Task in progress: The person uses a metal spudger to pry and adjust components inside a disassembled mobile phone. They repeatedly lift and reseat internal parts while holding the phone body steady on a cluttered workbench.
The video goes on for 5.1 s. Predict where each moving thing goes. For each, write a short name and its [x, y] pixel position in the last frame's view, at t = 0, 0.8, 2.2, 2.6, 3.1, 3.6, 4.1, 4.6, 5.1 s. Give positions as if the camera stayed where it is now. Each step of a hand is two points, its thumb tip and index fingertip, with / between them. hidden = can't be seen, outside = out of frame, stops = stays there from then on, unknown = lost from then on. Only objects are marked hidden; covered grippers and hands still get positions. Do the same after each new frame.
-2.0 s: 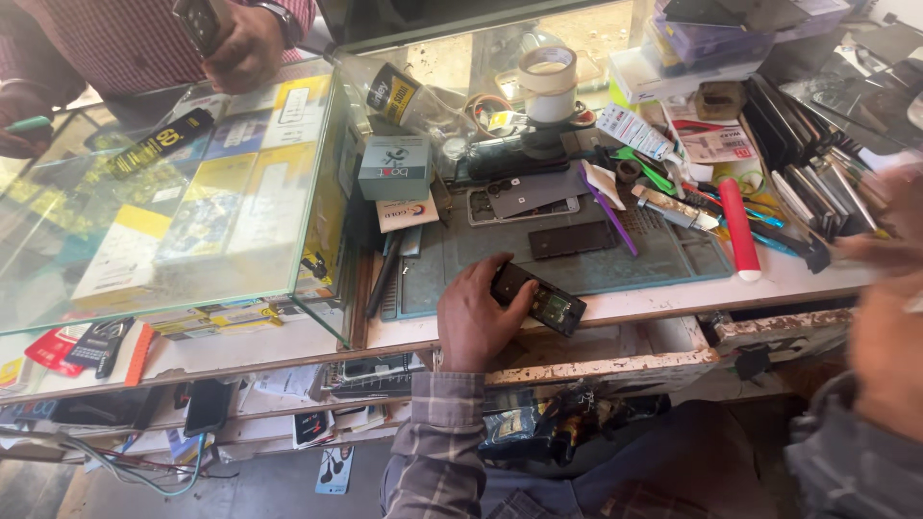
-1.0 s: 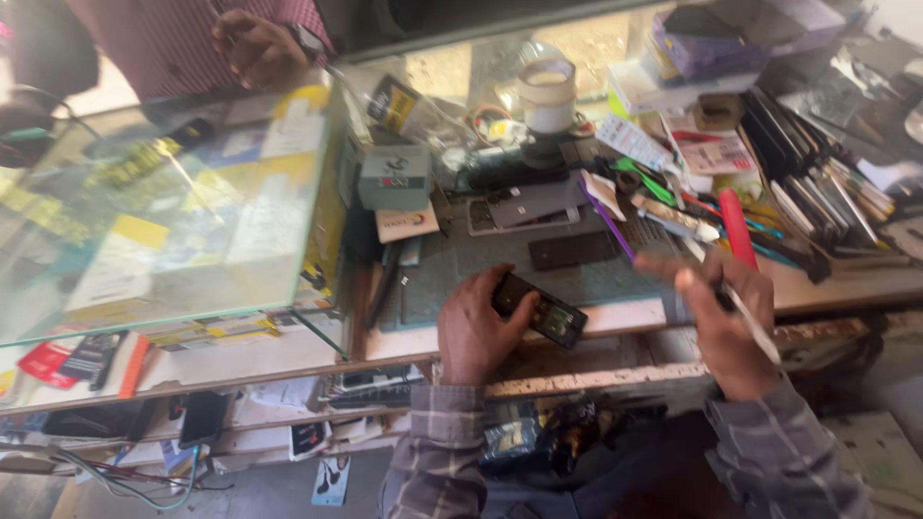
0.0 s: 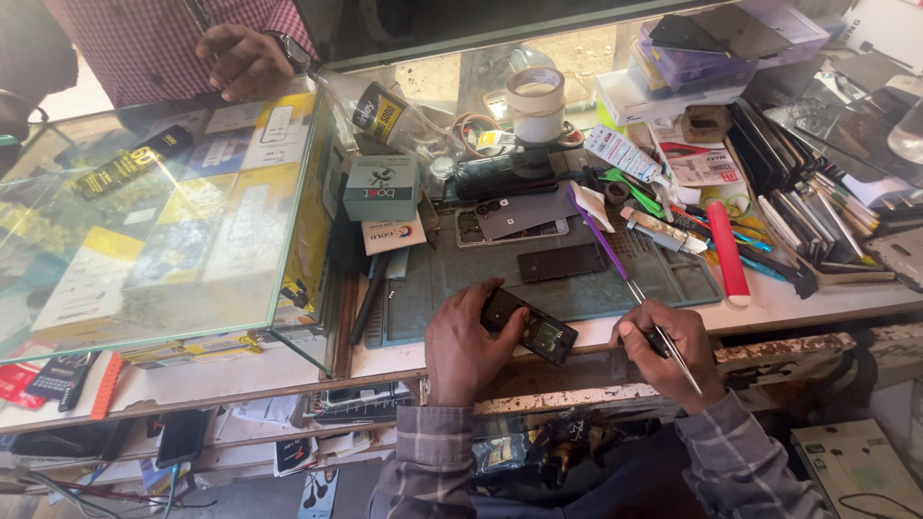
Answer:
metal tweezers: [665, 337] [742, 324] outside outside [786, 344] [625, 339] [874, 313] [835, 312] [830, 310]
small black phone battery: [656, 340] [734, 307] [874, 309] [879, 311] [856, 302] [609, 352] [809, 307] [777, 313] [771, 312]
right hand: [622, 325]/[643, 343] [722, 276]/[726, 274] [879, 302]/outside [892, 296]/outside [877, 268]/[912, 223] [582, 338]/[596, 334] [815, 269]/[853, 271] [768, 282]/[809, 281] [776, 264]/[804, 281]

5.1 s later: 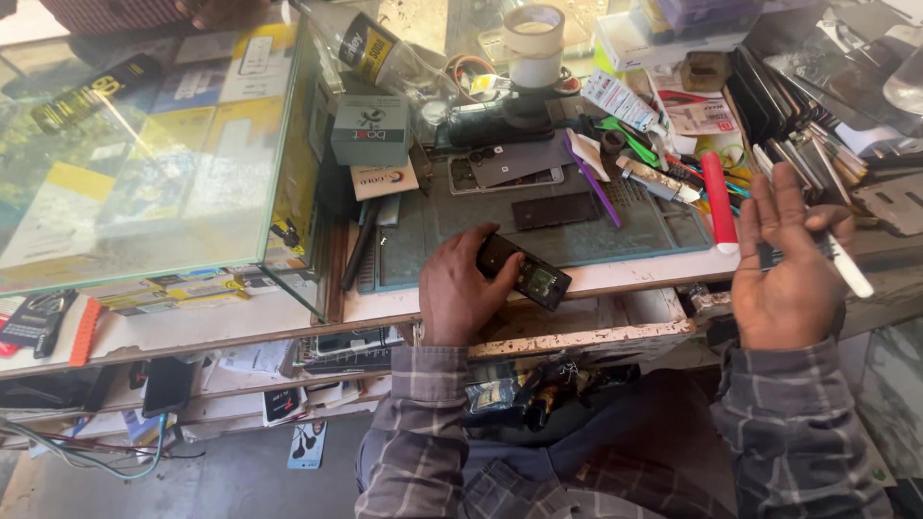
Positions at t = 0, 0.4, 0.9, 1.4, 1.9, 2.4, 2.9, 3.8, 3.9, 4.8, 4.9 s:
metal tweezers: [836, 251] [805, 225] [749, 229] [795, 237] [742, 285] [683, 264] [689, 259] [644, 264] [643, 265] [672, 264] [656, 263]
small black phone battery: [776, 254] [744, 228] [705, 240] [734, 243] [723, 279] [671, 268] [679, 250] [632, 265] [632, 265] [660, 262] [646, 264]
right hand: [785, 205]/[812, 222] [742, 181]/[772, 192] [701, 195]/[727, 203] [718, 201]/[758, 203] [698, 255]/[716, 262] [646, 247]/[652, 250] [656, 227]/[650, 225] [603, 252]/[610, 248] [603, 252]/[610, 248] [631, 249]/[635, 245] [615, 249]/[623, 245]

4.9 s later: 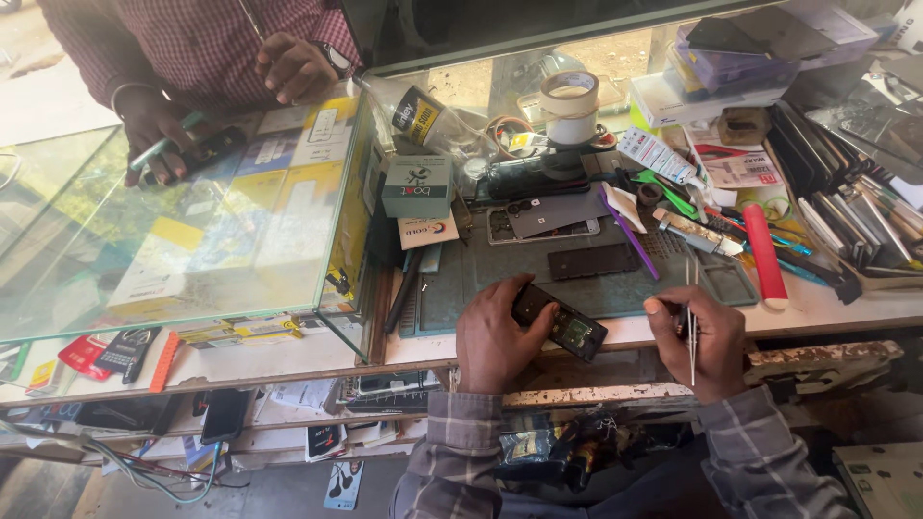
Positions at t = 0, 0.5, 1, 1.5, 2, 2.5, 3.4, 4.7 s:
black keypad phone with open back: [560, 321] [559, 319] [562, 321] [561, 319] [561, 319] [538, 301] [558, 274] [572, 305]
metal tweezers: [691, 320] [689, 315] [710, 314] [708, 312] [714, 311] [723, 310] [731, 312] [630, 317]
small black phone battery: [681, 320] [679, 316] [685, 305] [674, 295] [684, 287] [684, 278] [678, 285] [576, 324]
left hand: [550, 307]/[527, 276] [553, 305]/[527, 275] [555, 307]/[531, 277] [555, 306]/[532, 275] [554, 305]/[531, 275] [536, 287]/[503, 253] [560, 273]/[552, 259] [575, 277]/[575, 274]
right hand: [648, 304]/[657, 300] [649, 310]/[655, 300] [671, 305]/[676, 295] [664, 304]/[680, 278] [673, 292]/[691, 270] [679, 286]/[696, 267] [670, 297]/[691, 276] [587, 325]/[589, 302]

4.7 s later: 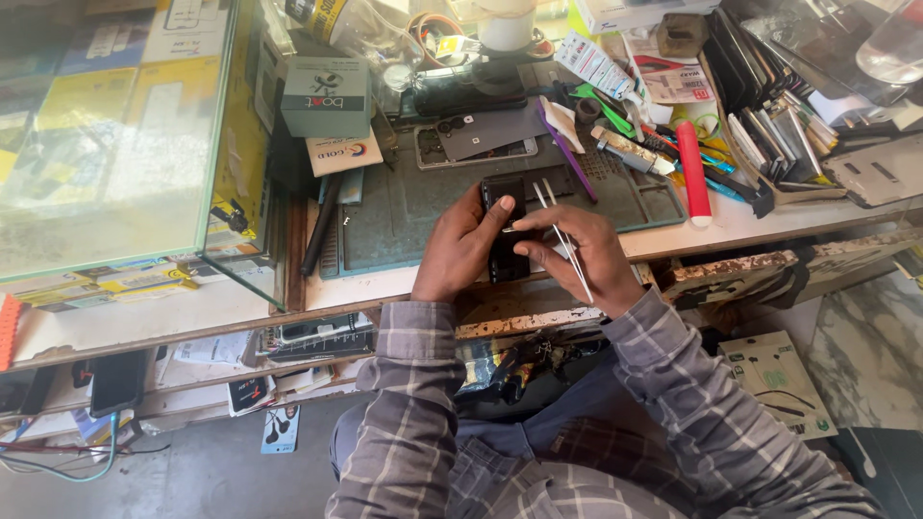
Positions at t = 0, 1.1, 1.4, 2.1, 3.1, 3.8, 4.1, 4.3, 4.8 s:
black keypad phone with open back: [505, 231] [502, 229] [499, 226] [488, 208] [506, 217] [514, 213] [521, 218] [528, 219] [516, 225]
metal tweezers: [564, 241] [546, 264] [543, 265] [559, 257] [571, 242] [575, 254] [580, 244] [593, 235] [642, 134]
small black phone battery: [509, 251] [505, 246] [504, 243] [502, 223] [524, 218] [530, 216] [533, 215] [540, 218] [530, 223]
left hand: [508, 200]/[508, 197] [498, 205]/[507, 192] [498, 210]/[506, 183] [474, 196]/[466, 157] [499, 207]/[492, 189] [508, 216]/[496, 193] [531, 238]/[503, 189] [528, 241]/[508, 198] [523, 249]/[499, 202]
right hand: [520, 251]/[523, 227] [503, 287]/[529, 255] [502, 287]/[524, 256] [514, 263]/[535, 238] [542, 236]/[551, 220] [546, 240]/[555, 223] [551, 235]/[560, 222] [559, 221]/[566, 207] [577, 126]/[604, 97]

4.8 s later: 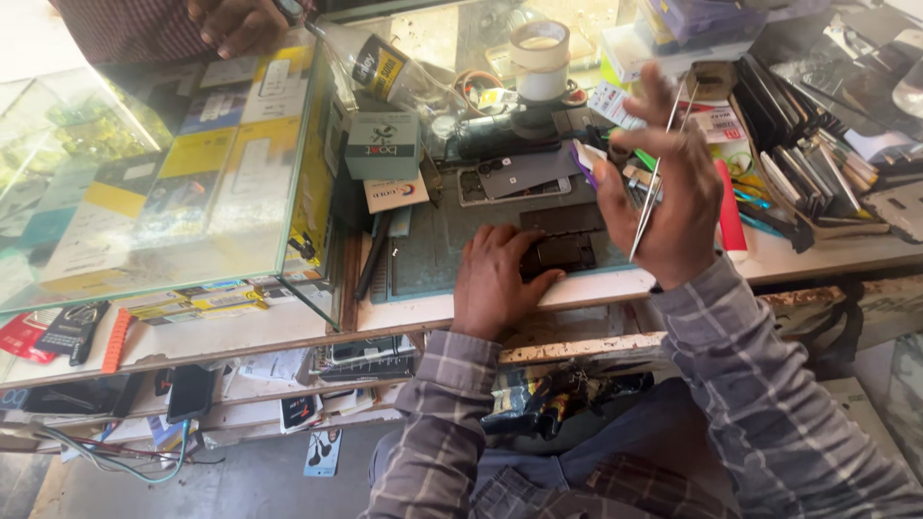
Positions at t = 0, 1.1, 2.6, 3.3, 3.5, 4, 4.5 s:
metal tweezers: [660, 170] [606, 251] stops
left hand: [559, 278]/[536, 235] [558, 270]/[528, 259] [549, 273]/[539, 245] stops
right hand: [602, 165]/[623, 140] [577, 247]/[583, 233] [560, 266]/[578, 241] stops

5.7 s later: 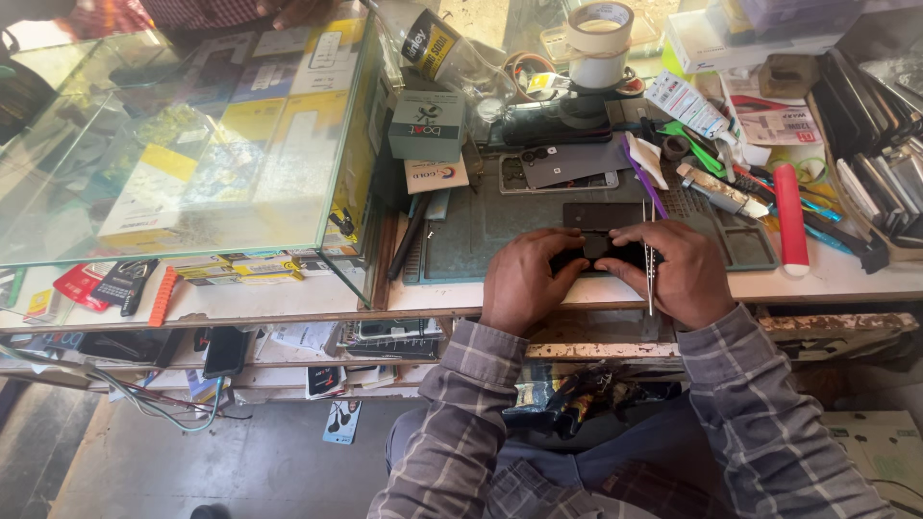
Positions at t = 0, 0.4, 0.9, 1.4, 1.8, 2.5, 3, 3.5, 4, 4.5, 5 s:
metal tweezers: [649, 258] [648, 259] [648, 259] [715, 254] [703, 256] [688, 259] [696, 253] [720, 269] [818, 266] hidden hidden
right hand: [600, 269]/[621, 243] [601, 269]/[620, 244] [610, 252]/[622, 242] [687, 197]/[766, 125] outside [666, 234]/[649, 228] [675, 222]/[654, 224] [760, 259]/[660, 241] outside/[775, 236] outside outside/[911, 282]

